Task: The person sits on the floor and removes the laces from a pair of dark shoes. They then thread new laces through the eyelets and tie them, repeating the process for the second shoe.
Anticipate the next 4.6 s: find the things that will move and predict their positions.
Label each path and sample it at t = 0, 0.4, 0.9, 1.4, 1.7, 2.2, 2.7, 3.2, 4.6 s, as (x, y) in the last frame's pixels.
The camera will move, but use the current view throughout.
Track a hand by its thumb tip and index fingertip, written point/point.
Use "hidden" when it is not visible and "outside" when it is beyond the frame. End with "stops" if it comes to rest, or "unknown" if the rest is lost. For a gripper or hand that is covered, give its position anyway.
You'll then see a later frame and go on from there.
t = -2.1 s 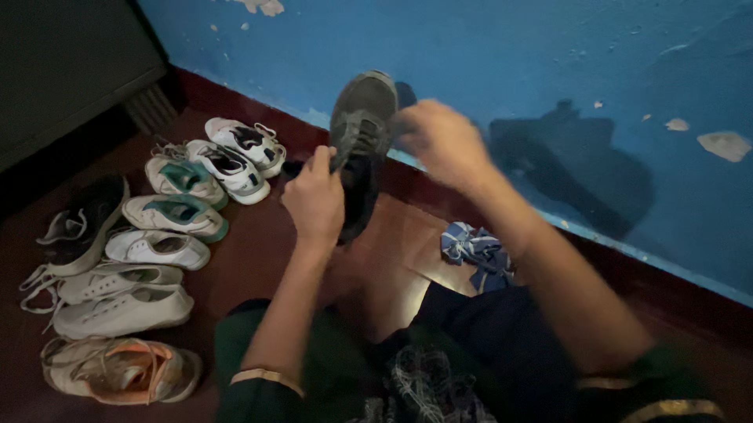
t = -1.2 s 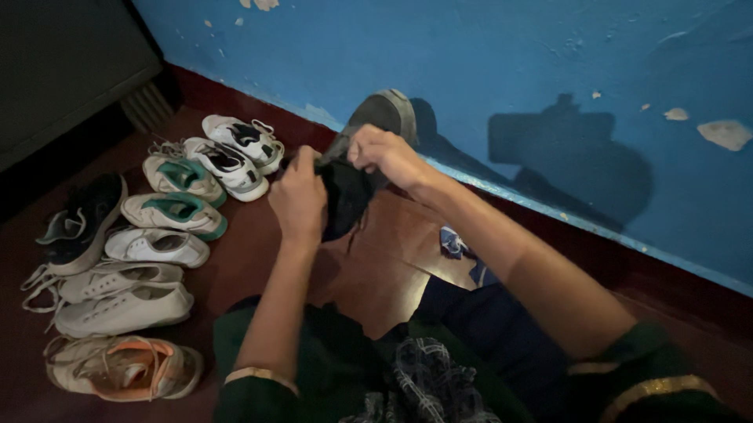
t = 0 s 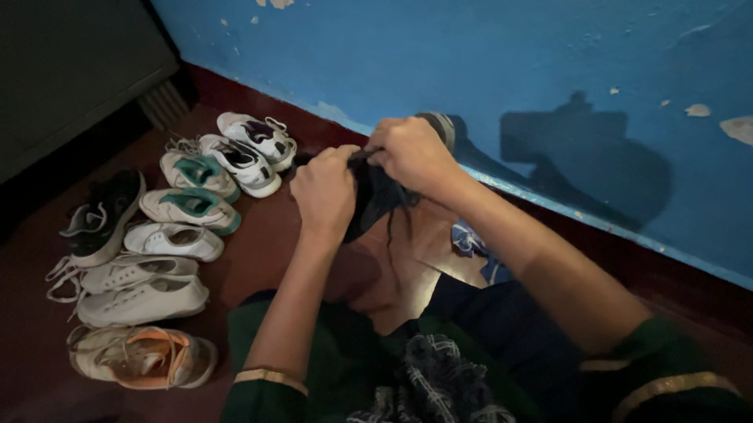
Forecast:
dark grey sneaker: (374, 182) (368, 172) (376, 191) (371, 188) (356, 177) (368, 157) (378, 165) (414, 149) (386, 152)
dark shoelace: (365, 156) (403, 116) (404, 207) (375, 160) (351, 144) (354, 121) (381, 137) (363, 145) (371, 136)
left hand: (345, 165)/(355, 147) (322, 169)/(327, 151) (345, 170)/(353, 155) (336, 181)/(340, 155) (330, 178)/(336, 149) (343, 160)/(346, 132) (374, 145)/(378, 126) (276, 122)/(286, 124) (364, 126)/(366, 131)
right hand: (373, 158)/(371, 149) (445, 81)/(446, 82) (380, 161)/(378, 159) (435, 122)/(443, 102) (358, 189)/(379, 165) (391, 141)/(399, 139) (391, 151)/(396, 145) (436, 141)/(444, 135) (425, 153)/(424, 148)

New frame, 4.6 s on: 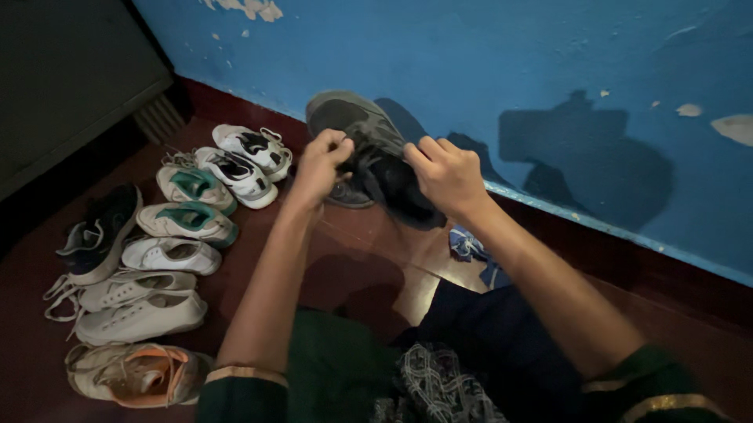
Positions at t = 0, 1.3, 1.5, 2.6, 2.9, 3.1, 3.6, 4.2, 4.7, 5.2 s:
dark grey sneaker: (376, 159) (368, 189) (365, 193) (446, 179) (403, 155) (394, 146) (381, 118) (382, 131) (359, 146) (344, 144)
dark shoelace: (361, 143) (352, 209) (356, 201) (428, 176) (387, 150) (384, 128) (374, 94) (379, 109) (394, 111) (345, 120)
left hand: (354, 134)/(357, 139) (361, 175)/(361, 164) (349, 163)/(349, 157) (269, 138)/(270, 132) (376, 154)/(358, 182) (396, 163)/(368, 181) (345, 123)/(317, 127) (365, 153)/(357, 141) (335, 147)/(326, 161) (324, 150)/(312, 155)
right hand: (414, 158)/(413, 153) (396, 169)/(383, 159) (403, 173)/(390, 164) (474, 165)/(469, 160) (435, 147)/(439, 143) (420, 145)/(429, 143) (417, 117)/(409, 123) (388, 140)/(394, 111) (471, 68)/(472, 90) (418, 142)/(423, 128)

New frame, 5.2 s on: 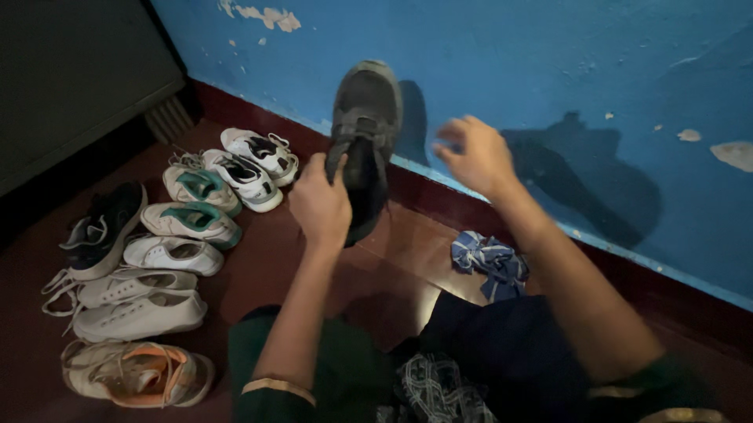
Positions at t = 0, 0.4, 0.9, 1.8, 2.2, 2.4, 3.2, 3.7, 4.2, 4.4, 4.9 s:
dark grey sneaker: (362, 149) (372, 155) (359, 139) (378, 164) (386, 176) (383, 166) (398, 166) (397, 187) (395, 194) (396, 195) (387, 178)
dark shoelace: (365, 126) (363, 131) (361, 119) (380, 148) (373, 158) (393, 139) (426, 109) (408, 222) (403, 243) (409, 233) (395, 152)
left hand: (342, 155)/(329, 159) (345, 160)/(341, 151) (338, 146)/(326, 152) (348, 174)/(344, 155) (353, 174)/(358, 149) (341, 167)/(347, 141) (359, 169)/(367, 144) (362, 172)/(372, 152) (361, 178)/(369, 156) (360, 178)/(369, 157) (356, 176)/(354, 149)
right hand: (436, 149)/(441, 136) (377, 152)/(373, 142) (455, 130)/(481, 132) (382, 147)/(395, 150) (378, 151)/(382, 164) (425, 128)/(428, 151) (476, 61)/(472, 72) (395, 159)/(400, 152) (396, 169)/(391, 157) (396, 164)/(399, 159) (475, 119)/(493, 94)

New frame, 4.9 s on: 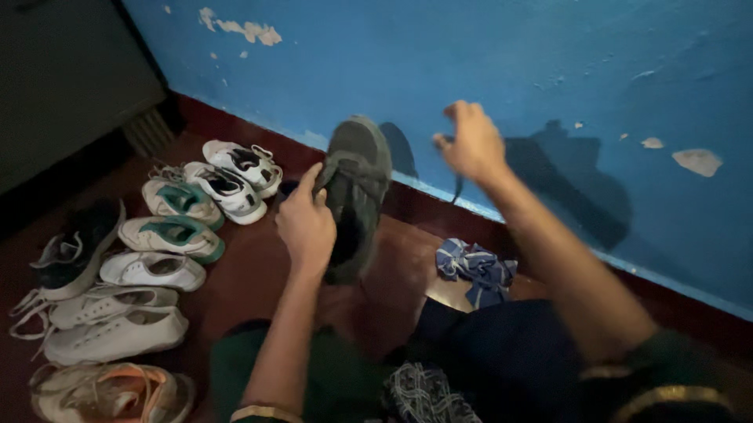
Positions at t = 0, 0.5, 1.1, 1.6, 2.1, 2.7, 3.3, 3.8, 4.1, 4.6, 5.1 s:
dark grey sneaker: (353, 194) (343, 172) (353, 167) (360, 181) (381, 172) (395, 166) (382, 178) (376, 186) (378, 201) (367, 212) (372, 201)
dark shoelace: (360, 168) (331, 138) (343, 135) (364, 154) (353, 154) (381, 144) (385, 152) (373, 170) (356, 233) (345, 204) (337, 190)
left hand: (322, 194)/(319, 167) (310, 185)/(316, 163) (351, 183)/(330, 149) (348, 162)/(360, 146) (322, 158)/(320, 149) (319, 193)/(304, 170) (369, 159)/(368, 155) (363, 154)/(359, 149) (377, 179)/(356, 169) (338, 153)/(343, 177) (316, 149)/(325, 182)
right hand: (433, 134)/(448, 109) (355, 150)/(366, 147) (373, 151)/(379, 146) (371, 165)/(371, 158) (402, 160)/(406, 153) (413, 157)/(417, 153) (403, 167)/(401, 160) (404, 183)/(393, 163) (401, 189)/(392, 176) (389, 204)/(379, 192) (392, 200)/(388, 196)

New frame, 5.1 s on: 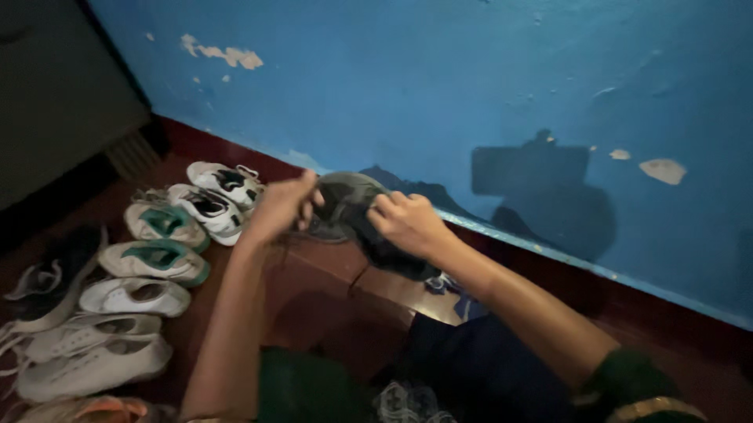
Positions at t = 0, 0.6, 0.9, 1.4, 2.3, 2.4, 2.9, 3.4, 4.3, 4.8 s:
dark grey sneaker: (366, 221) (393, 216) (376, 220) (376, 224) (375, 165) (376, 163) (369, 185) (363, 191) (371, 205) (363, 203)
dark shoelace: (333, 209) (366, 200) (365, 187) (354, 213) (369, 140) (371, 137) (365, 154) (357, 165) (363, 173) (363, 167)
left hand: (313, 170)/(322, 202) (292, 165)/(294, 170) (358, 206)/(350, 181) (331, 186)/(330, 190) (356, 179)/(333, 160) (352, 171)/(333, 149) (345, 184)/(340, 163) (342, 200)/(345, 178) (344, 204)/(355, 186) (329, 199)/(333, 181)
right hand: (386, 220)/(382, 216) (405, 213)/(398, 205) (390, 208)/(386, 203) (402, 215)/(392, 205) (396, 171)/(405, 165) (395, 171)/(406, 166) (385, 181)/(384, 176) (356, 230)/(347, 217) (372, 184)/(380, 176) (380, 157)/(390, 174)

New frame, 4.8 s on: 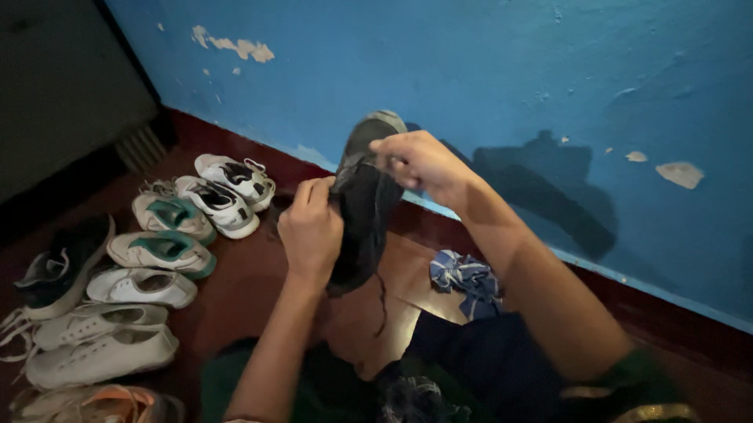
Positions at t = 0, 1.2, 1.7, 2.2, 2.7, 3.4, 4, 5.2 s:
dark grey sneaker: (364, 200) (360, 201) (354, 221) (356, 201) (344, 223) (351, 219) (338, 223) (335, 227)
dark shoelace: (364, 163) (357, 166) (362, 189) (409, 148) (351, 203) (364, 184) (343, 188) (469, 144)
left hand: (328, 197)/(333, 178) (385, 205)/(341, 188) (389, 226)/(350, 201) (379, 233)/(347, 202) (382, 231)/(345, 206) (378, 225)/(347, 204) (373, 230)/(340, 205) (366, 235)/(328, 218)
right hand: (380, 152)/(391, 170) (361, 146)/(349, 144) (359, 198)/(368, 189) (443, 118)/(445, 123) (366, 216)/(364, 202) (389, 176)/(382, 176) (359, 208)/(362, 199) (456, 70)/(460, 80)

